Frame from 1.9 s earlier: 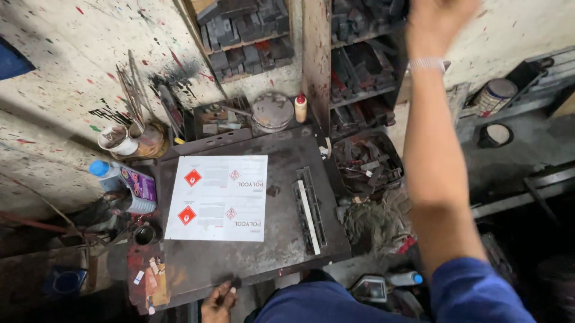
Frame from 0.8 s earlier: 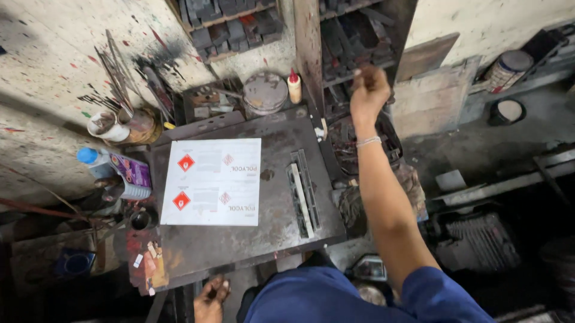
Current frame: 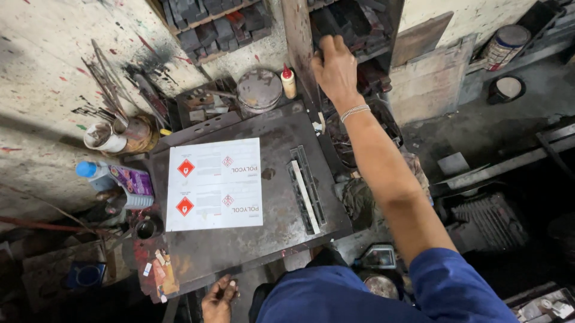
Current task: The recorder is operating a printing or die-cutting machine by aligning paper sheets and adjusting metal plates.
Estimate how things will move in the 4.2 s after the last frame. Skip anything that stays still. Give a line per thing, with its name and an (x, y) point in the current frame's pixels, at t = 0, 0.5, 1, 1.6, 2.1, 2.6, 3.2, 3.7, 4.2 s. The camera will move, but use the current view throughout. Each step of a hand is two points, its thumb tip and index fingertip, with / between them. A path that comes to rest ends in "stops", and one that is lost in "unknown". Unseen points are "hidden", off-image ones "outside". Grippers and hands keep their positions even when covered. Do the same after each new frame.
long grey metal spacer bar: (327, 29) (352, 73) (376, 258) outside (463, 243) (333, 86) hidden hidden hidden
left hand: (233, 283)/(229, 276) (243, 280)/(240, 272) (338, 272)/(340, 259) outside (334, 315)/(332, 301) (251, 288)/(249, 277) (273, 274)/(270, 267) (277, 276)/(273, 268) (274, 269)/(271, 261)
right hand: (319, 53)/(326, 46) (376, 80)/(369, 81) (426, 268)/(411, 263) outside (455, 290)/(470, 293) (338, 119)/(355, 119) (343, 79)/(347, 60) (350, 43)/(363, 42) (364, 39)/(358, 27)

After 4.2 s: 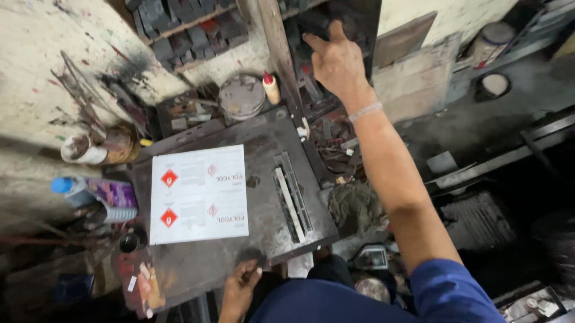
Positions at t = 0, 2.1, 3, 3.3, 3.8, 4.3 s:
dark flat metal spacer bar: hidden outside (573, 292) outside stops
right hand: (321, 51)/(314, 40) outside outside outside outside outside

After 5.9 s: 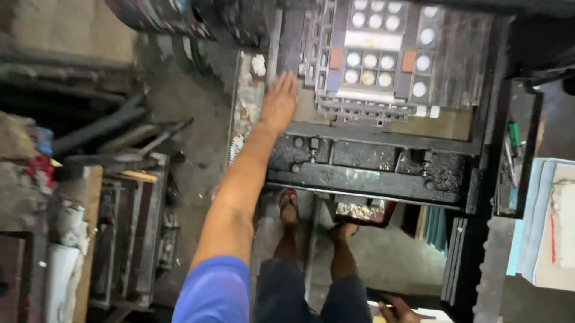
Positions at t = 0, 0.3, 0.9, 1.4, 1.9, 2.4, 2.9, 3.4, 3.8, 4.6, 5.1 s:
small thin metal strip: hidden hidden hidden hidden hidden hidden (472, 210) (399, 138) (334, 125) (474, 128) hidden
left hand: (294, 96)/(293, 76) (293, 89)/(296, 76) (288, 91)/(294, 75) (282, 90)/(290, 72) (291, 78)/(292, 64) (294, 89)/(298, 68) (303, 102)/(307, 84) (301, 103)/(301, 88) (297, 104)/(298, 89) (300, 104)/(301, 85) (300, 102)/(300, 83)
right hand: (381, 303)/(384, 293) (376, 296)/(379, 285) (364, 210)/(365, 202) (365, 213)/(365, 207) (519, 212)/(516, 212) (493, 227)/(502, 222) (484, 227)/(487, 231) (406, 144)/(412, 146) (330, 139)/(327, 134) (476, 146)/(479, 143) (450, 112)/(455, 111)

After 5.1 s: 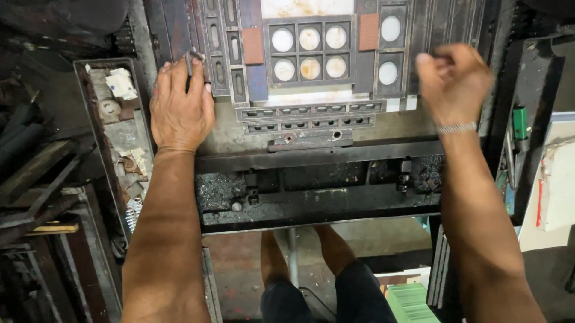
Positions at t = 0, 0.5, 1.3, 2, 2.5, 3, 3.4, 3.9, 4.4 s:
left hand: (208, 91)/(196, 61) (199, 94)/(189, 62) (204, 86)/(193, 54) (199, 79)/(188, 52) (199, 85)/(186, 52) (190, 91)/(173, 56) (173, 89)/(159, 63) (165, 90)/(154, 59) (165, 88)/(154, 57)
right hand: (430, 57)/(438, 52) (412, 43)/(414, 41) (520, 54)/(517, 54) (530, 146)/(534, 140) (477, 144)/(481, 139) (446, 152)/(454, 153) (508, 153)/(506, 155) (524, 156)/(525, 150) (505, 157)/(507, 148)

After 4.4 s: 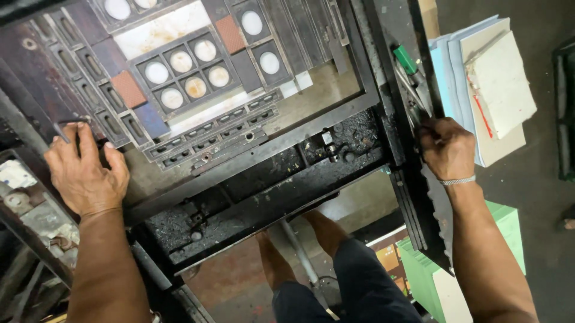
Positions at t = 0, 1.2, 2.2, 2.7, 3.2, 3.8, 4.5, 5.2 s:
metal T-shaped quoin key: (70, 124) (70, 124) (93, 189) (97, 179) (61, 181) (10, 184) hidden hidden
green-handled screwdriver: (405, 60) (405, 60) (405, 60) (405, 60) (405, 60) (405, 60) (405, 60) outside
left hand: (105, 157)/(86, 135) (154, 177)/(133, 161) (154, 185)/(132, 168) (146, 194)/(124, 179) (97, 192)/(60, 179) (52, 211)/(29, 189) (157, 245)/(124, 229) (254, 286)/(240, 273)
right hand: (424, 131)/(422, 123) (389, 146)/(399, 145) (104, 172)/(104, 174) (116, 165)/(107, 162) (5, 197)/(31, 188) (407, 155)/(403, 144) (398, 99)/(401, 96) (373, 11)/(378, 3)

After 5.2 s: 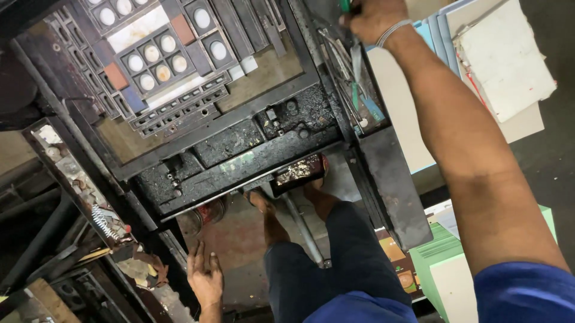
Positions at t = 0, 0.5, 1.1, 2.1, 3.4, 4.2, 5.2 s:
green-handled screwdriver: (346, 6) (354, 25) (363, 46) hidden hidden hidden hidden
brown and black stained rag: (144, 267) (144, 267) (144, 267) (86, 307) (110, 257) stops
left hand: (212, 254)/(202, 242) (223, 265)/(213, 254) (235, 302)/(224, 289) outside outside outside outside

